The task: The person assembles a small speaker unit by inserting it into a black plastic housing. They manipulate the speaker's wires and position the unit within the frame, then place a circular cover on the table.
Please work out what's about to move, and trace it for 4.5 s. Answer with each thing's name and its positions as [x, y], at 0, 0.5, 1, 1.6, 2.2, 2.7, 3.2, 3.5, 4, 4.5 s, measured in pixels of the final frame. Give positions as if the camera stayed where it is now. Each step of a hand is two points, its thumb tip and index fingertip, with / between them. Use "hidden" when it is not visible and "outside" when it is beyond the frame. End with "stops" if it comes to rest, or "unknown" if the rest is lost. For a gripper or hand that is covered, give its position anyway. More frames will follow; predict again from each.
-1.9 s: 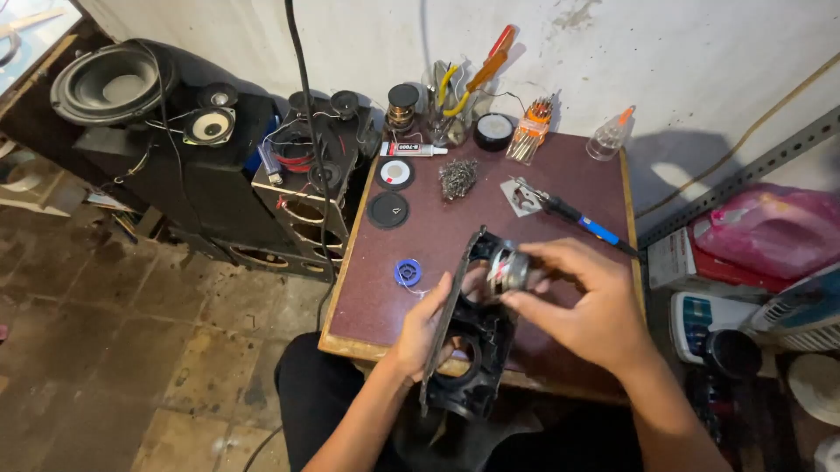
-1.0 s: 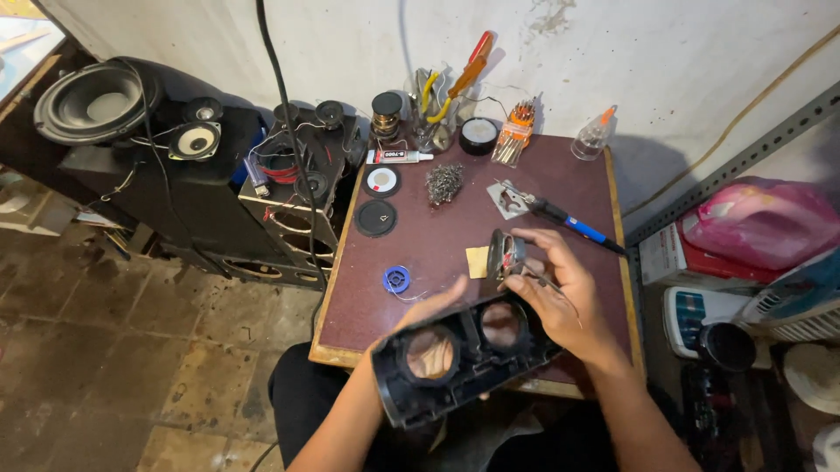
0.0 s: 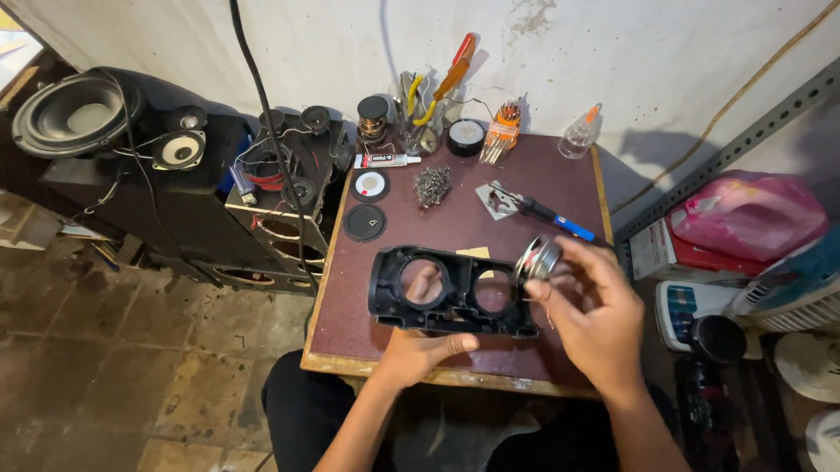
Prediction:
black plastic speaker housing: [455, 291] [455, 295] [455, 294] [457, 280] [474, 270] stops
small round speaker driver with wires: [538, 260] [500, 291] [499, 289] [517, 279] [520, 284] [518, 298] [504, 311] [493, 323] [485, 331] [478, 319]
left hand: [469, 342]/[430, 270] [476, 343]/[430, 267] [485, 334]/[467, 281] [479, 318]/[459, 265] [471, 294]/[458, 298] [458, 310]/[448, 304] [464, 323]/[470, 262] [474, 315]/[501, 287] [468, 322]/[495, 302] [448, 289]/[506, 304]
right hand: [533, 283]/[560, 242] [502, 313]/[519, 272] [492, 311]/[511, 272] [506, 301]/[543, 259] [509, 299]/[535, 266] [517, 327]/[548, 286] [505, 340]/[534, 301] [489, 347]/[514, 313] [505, 333]/[504, 324] [525, 333]/[534, 330]

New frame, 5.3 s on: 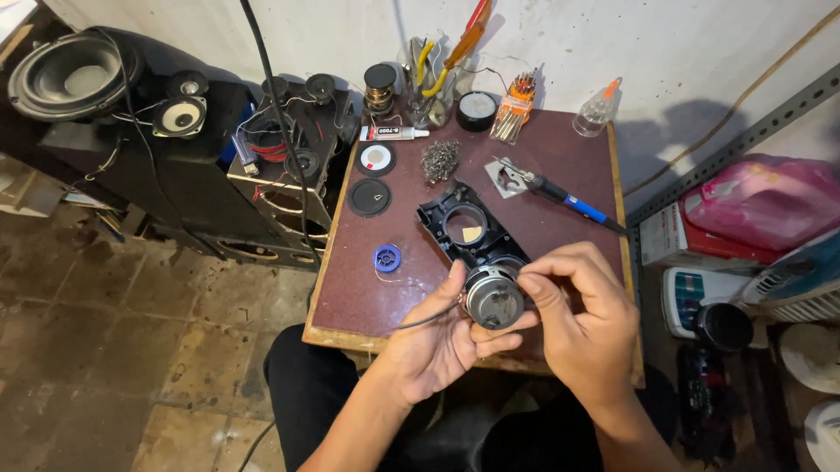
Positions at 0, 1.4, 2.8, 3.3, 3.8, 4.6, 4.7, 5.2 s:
black plastic speaker housing: [483, 246] [483, 246] [483, 246] [483, 246] [484, 254] [463, 241] stops
small round speaker driver with wires: [492, 298] [490, 302] [484, 306] [478, 310] [380, 299] [409, 303] [427, 301] [459, 306]
left hand: [459, 264]/[521, 289] [458, 272]/[512, 294] [466, 311]/[495, 270] [468, 333]/[481, 278] [359, 313]/[377, 276] [362, 276]/[422, 269] [375, 272]/[442, 266] [418, 267]/[475, 267]
right hand: [529, 270]/[526, 275] [516, 295]/[513, 284] [502, 317]/[508, 290] [498, 325]/[495, 317] [518, 273]/[528, 250] [513, 231]/[518, 212] [525, 233]/[527, 214] [493, 313]/[489, 298]

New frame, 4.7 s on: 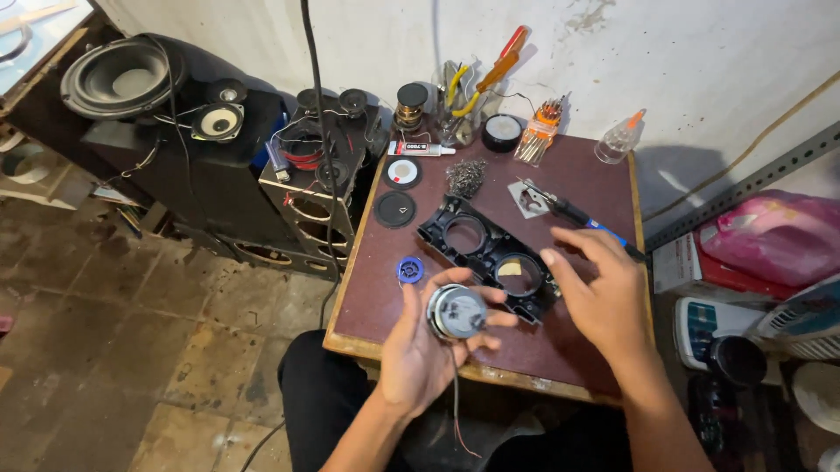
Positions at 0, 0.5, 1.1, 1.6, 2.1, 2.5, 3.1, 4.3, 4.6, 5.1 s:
small round speaker driver with wires: [455, 312] [489, 319] [497, 317] [516, 312] [522, 311] [527, 315] [524, 315] [541, 329] stops
left hand: [407, 280]/[471, 279] [448, 278]/[503, 282] [458, 285]/[513, 286] [486, 308]/[514, 267] [499, 319]/[515, 285] [512, 335]/[510, 277] [511, 339]/[484, 268] [547, 365]/[498, 260] stops
right hand: [552, 252]/[554, 234] [525, 327]/[522, 312] [536, 325]/[525, 317] [548, 322]/[547, 315] [558, 308]/[555, 306] [555, 309]/[552, 302] [555, 310]/[554, 303] [562, 356]/[552, 294] [561, 351]/[551, 293] [555, 355]/[547, 297]

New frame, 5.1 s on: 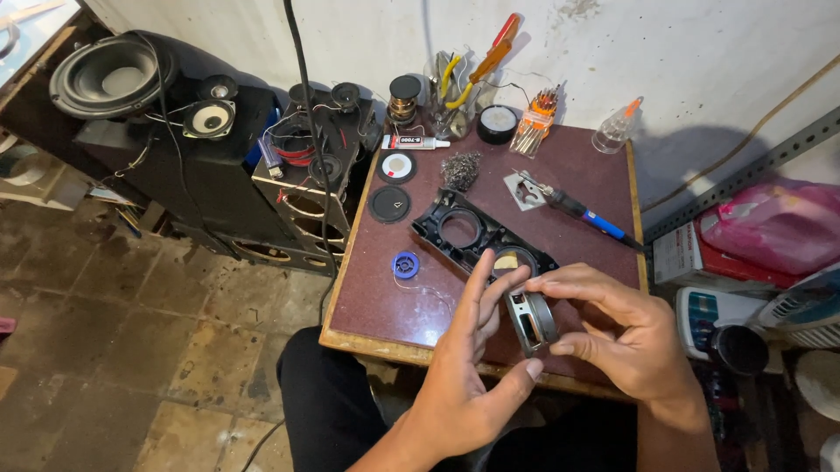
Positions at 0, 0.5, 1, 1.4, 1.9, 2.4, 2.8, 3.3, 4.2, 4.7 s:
small round speaker driver with wires: [530, 320] [529, 318] [522, 316] [526, 318] [529, 316] [544, 313] [532, 321] [523, 329] [537, 341] [543, 336]
left hand: [538, 361]/[488, 253] [537, 361]/[490, 256] [537, 361]/[508, 279] [510, 348]/[511, 288] [538, 359]/[507, 269] [554, 362]/[508, 285] [516, 323]/[505, 292] [493, 305]/[500, 306] [512, 331]/[514, 321] [522, 332]/[518, 322]
right hand: [550, 349]/[542, 290] [549, 344]/[540, 290] [547, 348]/[541, 289] [534, 355]/[535, 282] [542, 342]/[537, 289] [542, 329]/[529, 278] [536, 328]/[524, 283] [529, 335]/[516, 290] [554, 346]/[537, 307] [560, 340]/[537, 300]

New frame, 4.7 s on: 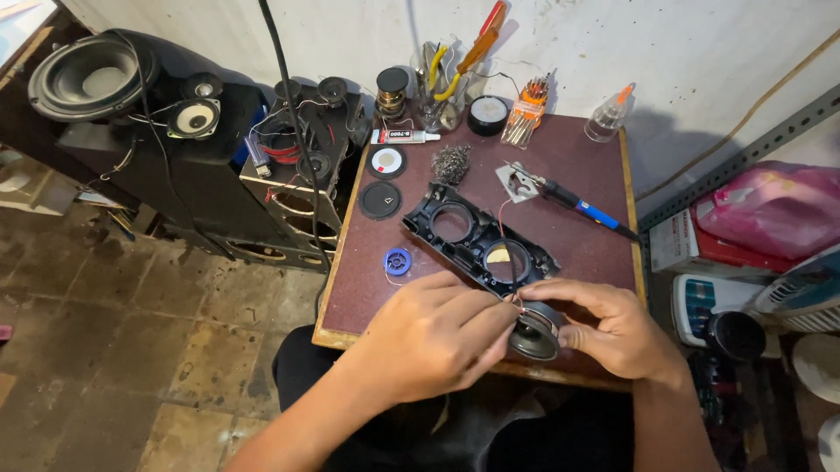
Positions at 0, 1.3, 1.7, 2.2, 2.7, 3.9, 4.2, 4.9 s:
black plastic speaker housing: [478, 241] [478, 241] [478, 241] [478, 241] [478, 241] [483, 247] [496, 241] [490, 254]
small round speaker driver with wires: [534, 330] [554, 334] [553, 335] [547, 338] [542, 345] [625, 273] [625, 281] [601, 259]
left hand: [511, 328]/[507, 317] [522, 330]/[542, 309] [524, 323]/[536, 308] [526, 317]/[529, 305] [524, 318]/[505, 322] [467, 288]/[505, 223] [490, 288]/[514, 201] [516, 302]/[498, 213]
right hand: [552, 333]/[529, 293] [571, 331]/[553, 296] [563, 333]/[541, 296] [566, 341]/[539, 301] [567, 346]/[521, 312] [622, 303]/[623, 248] [625, 315]/[621, 245] [609, 289]/[628, 227]

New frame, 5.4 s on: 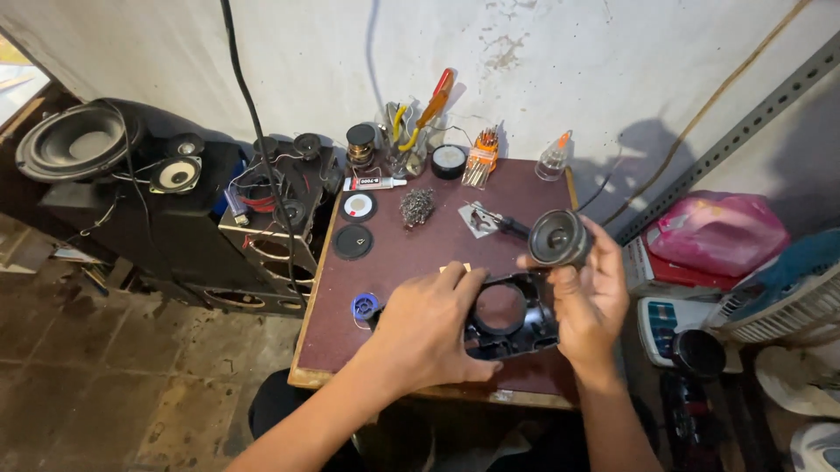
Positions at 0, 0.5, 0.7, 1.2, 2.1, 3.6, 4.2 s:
black plastic speaker housing: [467, 323] [465, 324] [472, 335] [458, 286] [416, 282] [414, 287] [413, 289]
small round speaker driver with wires: [558, 240] [555, 252] [565, 245] [573, 253] [443, 314] [435, 325] [436, 326]
left hand: [493, 368]/[482, 278] [490, 370]/[473, 282] [500, 380]/[475, 267] [486, 354]/[434, 267] [402, 296]/[421, 247] [395, 307]/[414, 246] [400, 313]/[420, 253]
right hand: [560, 267]/[577, 224] [569, 280]/[580, 240] [579, 272]/[586, 243] [572, 272]/[583, 250] [454, 332]/[446, 295] [433, 357]/[450, 310] [429, 347]/[448, 310]

